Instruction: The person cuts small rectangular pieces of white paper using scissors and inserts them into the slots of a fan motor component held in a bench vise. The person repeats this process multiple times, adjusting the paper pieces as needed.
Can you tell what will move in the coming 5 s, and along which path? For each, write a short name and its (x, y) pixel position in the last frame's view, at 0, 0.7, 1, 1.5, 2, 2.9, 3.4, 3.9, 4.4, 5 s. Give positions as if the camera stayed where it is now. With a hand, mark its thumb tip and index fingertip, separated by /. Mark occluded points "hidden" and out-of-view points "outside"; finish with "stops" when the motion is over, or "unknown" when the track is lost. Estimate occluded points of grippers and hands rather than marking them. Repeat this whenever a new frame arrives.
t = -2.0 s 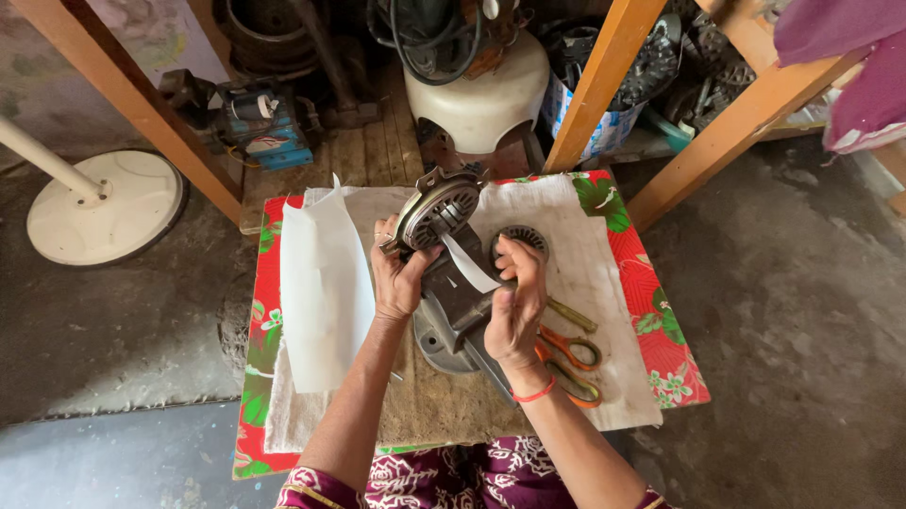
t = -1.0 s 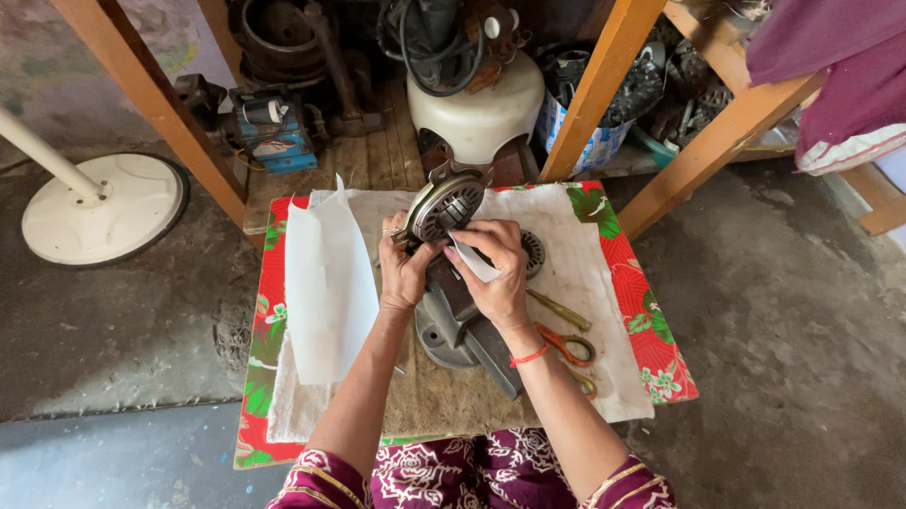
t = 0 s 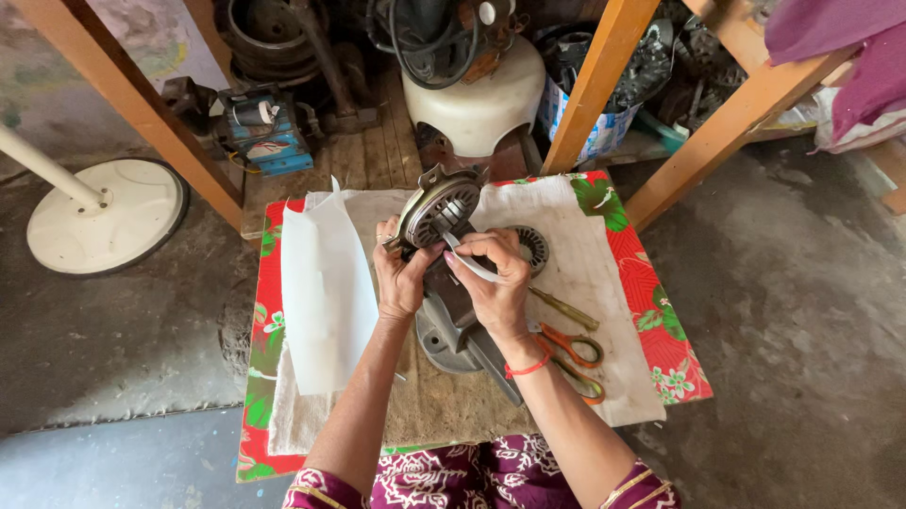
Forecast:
long white paper strip: (470, 262) (455, 248) (450, 242) (454, 244) (447, 237) stops
left hand: (441, 247)/(432, 236) (439, 245)/(427, 237) (439, 246)/(425, 239) (434, 247)/(413, 220) (437, 246)/(424, 239) stops

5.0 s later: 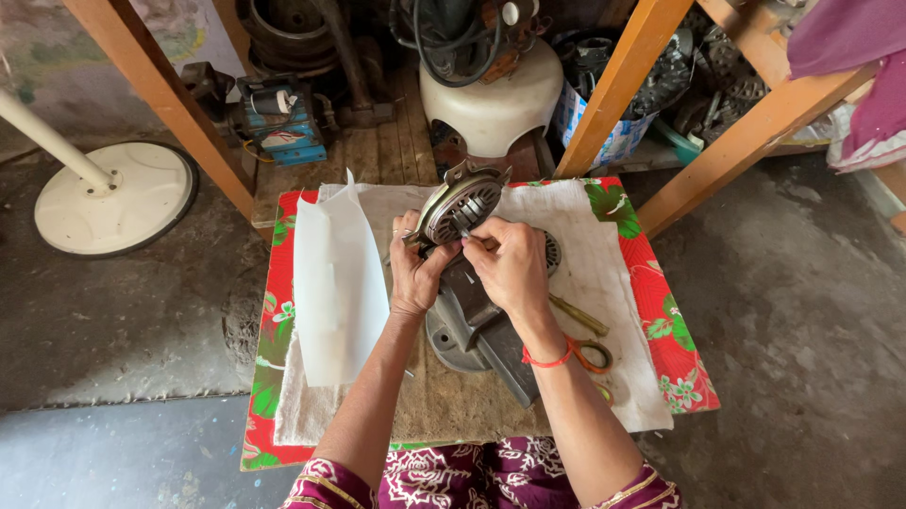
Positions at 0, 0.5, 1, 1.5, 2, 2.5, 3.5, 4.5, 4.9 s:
orange-handled scissors: (583, 358) (583, 358) (583, 358) (583, 358) (583, 358) (583, 358) (549, 337) (626, 365) (491, 396)
long white paper strip: (466, 235) (467, 237) (471, 241) (460, 294) (462, 314) (453, 317) (453, 287) (437, 279) (446, 287)
left hand: (459, 244)/(439, 233) (458, 245)/(439, 232) (450, 249)/(437, 219) (414, 282)/(374, 247) (448, 314)/(461, 321) (444, 313)/(454, 320) (425, 315)/(430, 325) (408, 307)/(416, 312) (409, 319)/(419, 326)
right hand: (465, 239)/(471, 236) (467, 238)/(473, 239) (482, 255)/(488, 259) (489, 307)/(493, 304) (477, 324)/(485, 319) (466, 326)/(469, 320) (582, 357)/(577, 327) (658, 423)/(625, 363) (516, 441)/(499, 410)

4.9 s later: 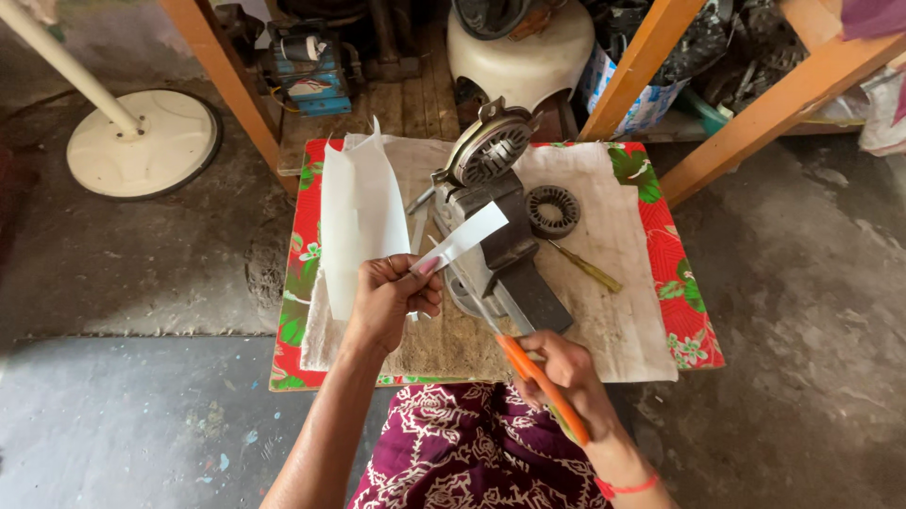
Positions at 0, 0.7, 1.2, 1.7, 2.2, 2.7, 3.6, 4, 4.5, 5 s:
orange-handled scissors: (504, 341) (475, 309) (475, 300) (471, 301) (470, 300) (460, 306) (447, 307) (447, 306) (452, 310) (438, 318)
long white paper strip: (464, 236) (458, 235) (466, 230) (462, 228) (457, 230) (453, 234) (439, 247) (439, 248) (431, 253) (431, 253)
left hand: (427, 265)/(436, 273) (423, 259)/(432, 273) (425, 258)/(436, 273) (425, 252)/(432, 273) (422, 252)/(431, 273) (418, 258)/(424, 276) (413, 270)/(419, 283) (412, 273)/(419, 285) (408, 267)/(411, 271) (419, 268)/(417, 273)
right hand: (527, 380)/(511, 354) (500, 352)/(486, 320) (514, 350)/(479, 314) (483, 340)/(476, 319) (484, 341)/(475, 320) (474, 343)/(468, 324) (461, 339)/(461, 328) (463, 337)/(460, 322) (459, 334)/(457, 326) (449, 341)/(461, 312)

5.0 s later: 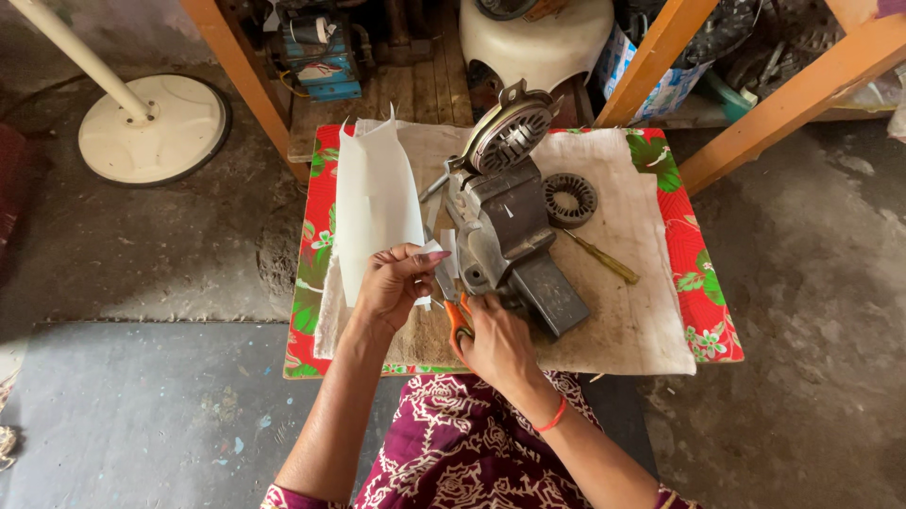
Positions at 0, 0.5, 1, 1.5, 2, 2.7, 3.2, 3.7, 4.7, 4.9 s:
small white paper piece: (430, 250) (460, 276) (460, 259) (457, 269) (493, 246) (511, 162) stops
left hand: (433, 256)/(431, 260) (468, 290)/(456, 290) (438, 264)/(454, 269) (442, 264)/(453, 271) (479, 249)/(482, 252) (519, 215)/(443, 170) (520, 191)/(466, 142) (518, 191)/(464, 142) (534, 200)/(464, 142) (535, 200)/(464, 144)
right hand: (462, 330)/(475, 301) (472, 272)/(473, 274) (474, 270)/(469, 266) (471, 273)/(464, 278) (498, 266)/(499, 227) (522, 166)/(523, 164) (512, 160)/(518, 162) (519, 164)/(520, 159) (510, 170)/(536, 148) (507, 167)/(533, 151)

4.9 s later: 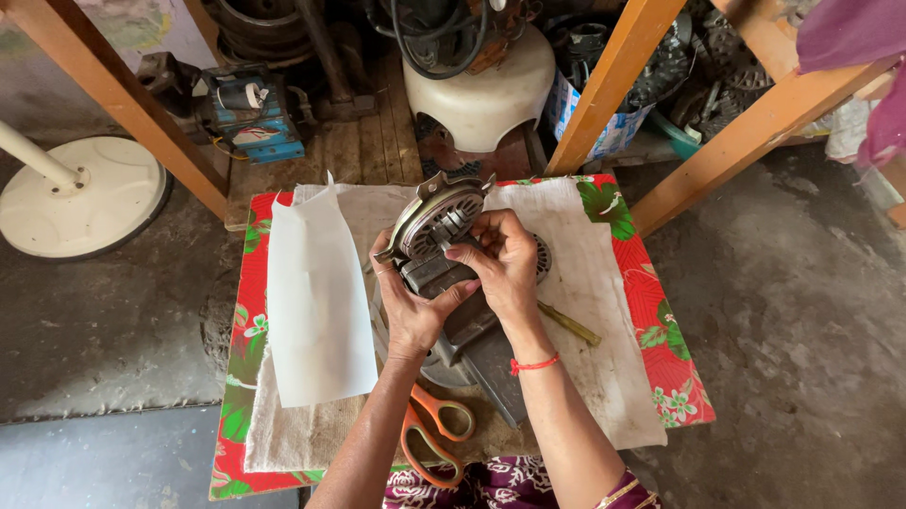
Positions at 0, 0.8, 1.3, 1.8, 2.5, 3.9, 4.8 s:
small white paper piece: (446, 245) (446, 251) (450, 246) (449, 248) (446, 250) (450, 252) (468, 243)
left hand: (477, 286)/(398, 231) (459, 287)/(419, 226) (456, 268)/(430, 235) (452, 270)/(432, 235) (453, 270)/(427, 237) (451, 267)/(428, 237) (331, 332)/(322, 318)
right hand: (446, 251)/(472, 231) (446, 257)/(481, 226) (464, 256)/(460, 245) (464, 258)/(458, 247) (461, 261)/(456, 249) (462, 270)/(451, 256) (474, 252)/(477, 253)

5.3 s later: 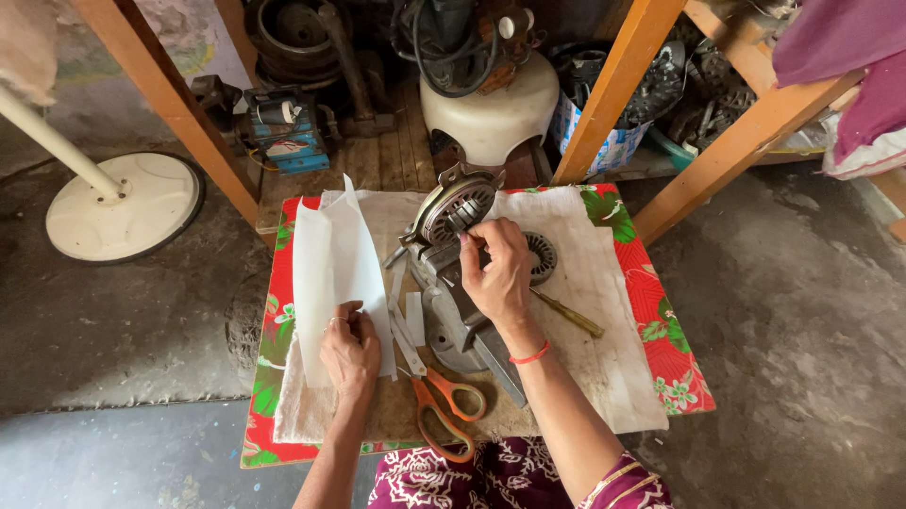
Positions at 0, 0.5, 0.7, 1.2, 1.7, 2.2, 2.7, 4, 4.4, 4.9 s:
long white paper strip: (415, 318) (415, 318) (415, 318) (415, 318) (418, 327) (413, 309) (474, 286) (509, 287) (507, 285) (502, 286)
small white paper piece: (462, 230) (460, 229) (461, 237) (474, 273) (457, 289) (454, 292) (464, 308) hidden hidden hidden
left hand: (360, 317)/(357, 307) (363, 317)/(359, 309) (363, 316)/(359, 309) (403, 309)/(382, 285) (414, 303)/(412, 284) (387, 294)/(383, 303) (447, 309)/(452, 310) (471, 310)/(475, 304) (471, 314)/(473, 306) (454, 306)/(465, 314)
right hand: (466, 235)/(473, 238) (460, 235)/(468, 239) (471, 245)/(479, 251) (487, 277)/(491, 279) (464, 295)/(467, 276) (464, 295)/(460, 287) (475, 296)/(487, 283) (495, 301)/(494, 296) stops

